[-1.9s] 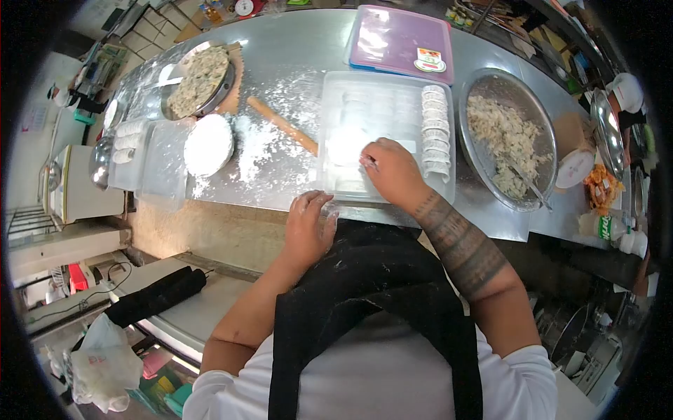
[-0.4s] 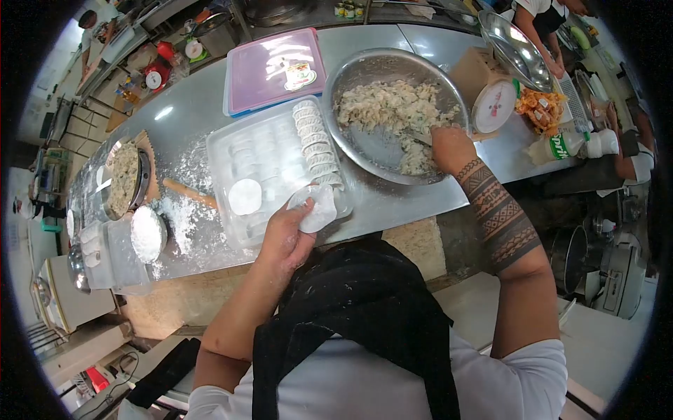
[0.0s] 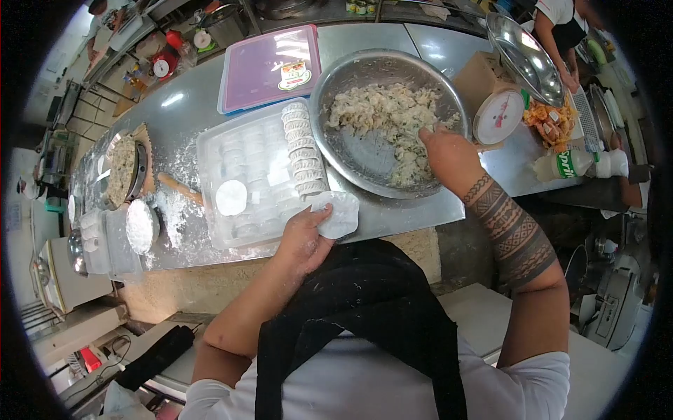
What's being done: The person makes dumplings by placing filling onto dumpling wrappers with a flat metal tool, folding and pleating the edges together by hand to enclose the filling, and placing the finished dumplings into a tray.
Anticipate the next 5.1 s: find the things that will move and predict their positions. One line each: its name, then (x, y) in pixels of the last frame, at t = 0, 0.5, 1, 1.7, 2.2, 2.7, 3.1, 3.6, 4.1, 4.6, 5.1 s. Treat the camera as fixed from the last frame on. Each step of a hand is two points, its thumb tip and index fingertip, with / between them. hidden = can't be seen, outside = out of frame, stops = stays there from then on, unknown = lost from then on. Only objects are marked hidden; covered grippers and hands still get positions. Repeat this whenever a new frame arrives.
flat metal spatula: (419, 136) (393, 136) (392, 153) (402, 184) (415, 178) (413, 162) (380, 173) (352, 188) (426, 148) (434, 177) (434, 177)
white dumpling wrapper: (335, 213) (347, 205) (334, 203) (358, 178) (351, 166) (360, 162) (341, 170) (318, 182) (319, 177) (290, 200) (217, 266)
left hand: (327, 203)/(335, 197) (338, 194)/(345, 188) (321, 191)/(327, 188) (334, 168)/(351, 157) (325, 160)/(344, 145) (336, 152)/(356, 141) (315, 157)/(341, 146) (291, 165)/(317, 158) (296, 155)/(319, 151) (284, 210)/(306, 182) (240, 295)/(217, 227)
right hand: (435, 146)/(429, 140) (415, 145)/(406, 140) (423, 159)/(411, 153) (455, 200)/(430, 182) (467, 202)/(444, 177) (469, 183)/(444, 161) (455, 191)/(423, 171) (434, 211)/(400, 187) (445, 159)/(439, 153) (320, 206)/(317, 189) (262, 278)/(265, 255)

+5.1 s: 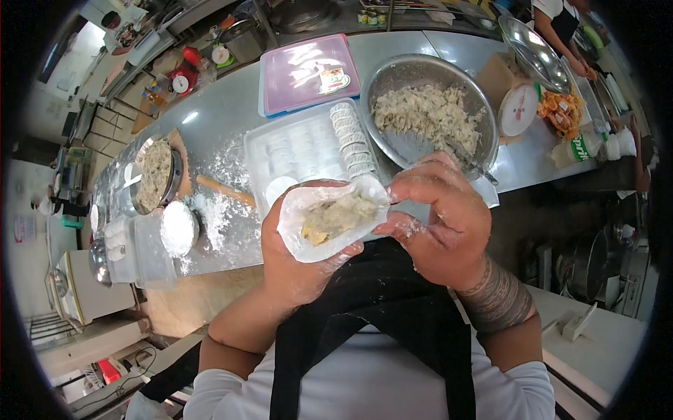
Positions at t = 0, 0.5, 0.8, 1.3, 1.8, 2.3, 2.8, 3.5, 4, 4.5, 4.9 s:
white dumpling wrapper: (332, 218) (293, 261) (274, 271) (272, 281) (308, 261) (373, 224) (418, 225) (405, 209) (370, 225) (341, 232) (341, 227)
left hand: (359, 245)/(328, 183) (328, 283)/(300, 224) (304, 298)/(277, 232) (302, 294)/(283, 250) (343, 284)/(320, 237) (405, 240)/(371, 199) (446, 240)/(420, 204) (445, 224)/(394, 189) (406, 242)/(361, 197) (363, 253)/(327, 207) (353, 243)/(325, 205)
right hand: (380, 226)/(390, 198) (335, 268)/(342, 245) (320, 273)/(321, 258) (313, 277)/(317, 258) (350, 251)/(353, 231) (417, 229)/(417, 212) (452, 218)/(451, 207) (442, 211)/(441, 197) (405, 223)/(404, 209) (371, 228)/(372, 213) (369, 231)/(370, 216)

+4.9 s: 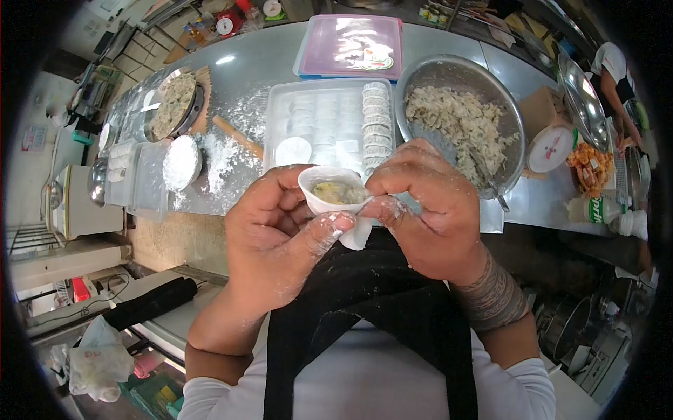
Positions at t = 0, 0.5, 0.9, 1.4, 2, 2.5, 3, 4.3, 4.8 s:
white dumpling wrapper: (338, 198) (353, 196) (352, 203) (333, 205) (287, 208) (254, 209) (243, 210) (329, 190) (383, 199)
left hand: (345, 218)/(328, 170) (365, 215)/(341, 171) (357, 227)/(347, 182) (334, 224)/(319, 179) (288, 222)/(276, 182) (252, 212)/(248, 176) (241, 212)/(243, 178) (329, 181)/(326, 155) (384, 189)/(369, 168)
right hand: (365, 211)/(372, 196) (379, 209)/(385, 189) (378, 202)/(384, 184) (359, 204)/(363, 189) (309, 207)/(316, 193) (276, 208)/(283, 193) (263, 206)/(269, 193) (352, 179)/(353, 161) (403, 175)/(405, 157)

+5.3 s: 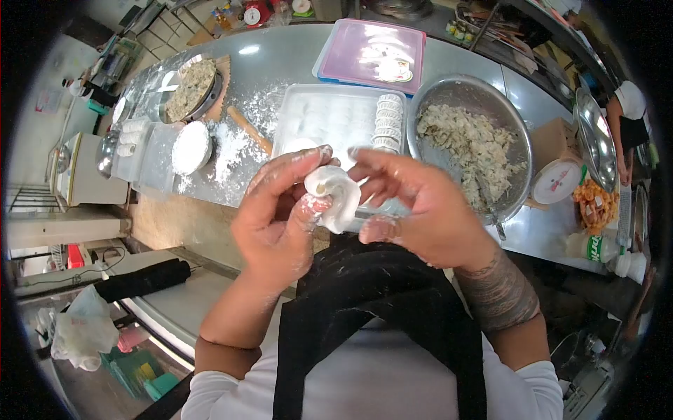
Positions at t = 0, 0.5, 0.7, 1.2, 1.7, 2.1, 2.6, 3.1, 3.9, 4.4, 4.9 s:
flat metal spatula: (491, 209) (491, 209) (491, 209) (491, 209) (491, 209) (491, 209) (491, 209) (491, 209) (491, 209) (491, 209) (482, 187)
white dumpling wrapper: (333, 196) (295, 173) (302, 177) (345, 197) (380, 194) (381, 203) (382, 190) (383, 180) (383, 175) stops
white dumpling wrapper: (300, 147) (300, 147) (300, 147) (300, 147) (300, 147) (300, 147) (300, 147) (300, 147) (293, 157) (262, 191) (337, 202)
left hand: (321, 197)/(312, 157) (291, 185)/(287, 146) (299, 186)/(301, 154) (346, 207)/(353, 187) (374, 201)/(380, 168) (375, 199)/(378, 161) (375, 196)/(374, 155) (376, 188)/(373, 146) (268, 219)/(262, 202) (248, 172)/(274, 170) (339, 201)/(348, 185)
right hand: (359, 228)/(351, 162) (306, 186)/(309, 158) (312, 189)/(316, 165) (404, 252)/(410, 245) (410, 247)/(416, 238) (397, 210)/(421, 186) (391, 193)/(401, 182) (392, 181)/(398, 177) (289, 166)/(294, 162) (259, 189)/(263, 179) (493, 194)/(493, 197)

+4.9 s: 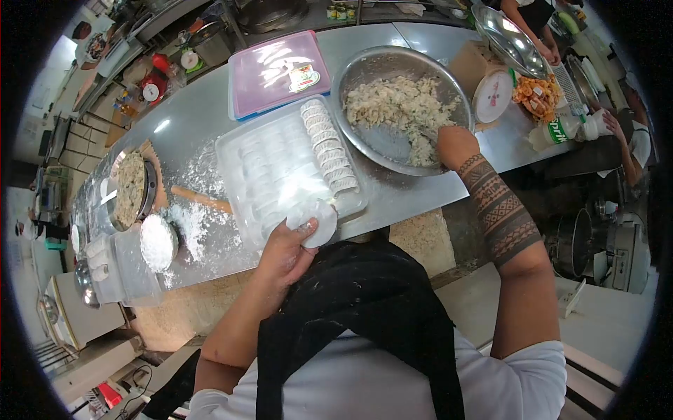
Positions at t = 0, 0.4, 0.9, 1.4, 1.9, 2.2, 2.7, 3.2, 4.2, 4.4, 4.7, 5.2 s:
flat metal spatula: (431, 139) (428, 113) (418, 139) (430, 159) (408, 172) (432, 141) (428, 131) (425, 151) (430, 154) (393, 171) (391, 177) (424, 135)
white dumpling wrapper: (312, 223) (348, 203) (359, 199) (365, 191) (374, 172) (352, 176) (351, 189) (355, 191) (363, 191) (360, 183) (351, 180) (321, 191)
left hand: (315, 220)/(314, 202) (350, 199)/(347, 184) (353, 186)/(353, 183) (350, 177)/(359, 173) (350, 158)/(366, 150) (333, 165)/(347, 158) (340, 176)/(347, 173) (341, 177)/(352, 177) (341, 178)/(354, 174) (337, 170)/(354, 160) (321, 171)/(342, 160) (294, 174)/(318, 165)
right hand: (444, 139)/(445, 141) (450, 124)/(445, 118) (441, 143)/(439, 144) (464, 155)/(447, 155) (467, 176)/(436, 163) (464, 149)/(442, 135) (441, 131)/(432, 126) (452, 145)/(440, 142) (461, 140)/(441, 139) (454, 160)/(422, 151) (452, 173)/(417, 161) (463, 144)/(439, 131)

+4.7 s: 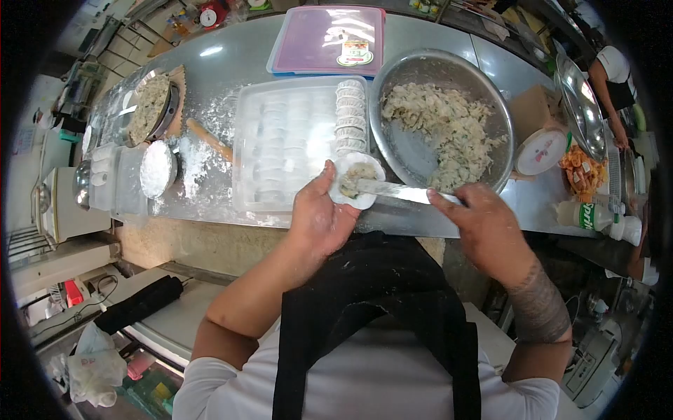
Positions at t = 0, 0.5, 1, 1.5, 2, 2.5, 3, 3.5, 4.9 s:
flat metal spatula: (402, 192) (453, 163) (471, 195) stops
white dumpling wrapper: (356, 181) (319, 182) (272, 186) (177, 225) (170, 255) (203, 280) (270, 300) (316, 289) (165, 253)
left hand: (327, 161)/(355, 156) (297, 156)/(327, 154) (240, 165)/(274, 154) (184, 255)/(189, 192) (193, 288)/(179, 218) (244, 305)/(219, 246) (313, 323)/(296, 269) (359, 305)/(314, 251) (178, 277)/(166, 234)
right hand: (463, 220)/(431, 193) (488, 195)/(469, 170) (302, 212)/(292, 196) (204, 253)/(209, 216) (201, 276)/(204, 265) (249, 284)/(248, 269) (329, 290)/(338, 272) (370, 289)/(377, 270) (192, 261)/(193, 247)

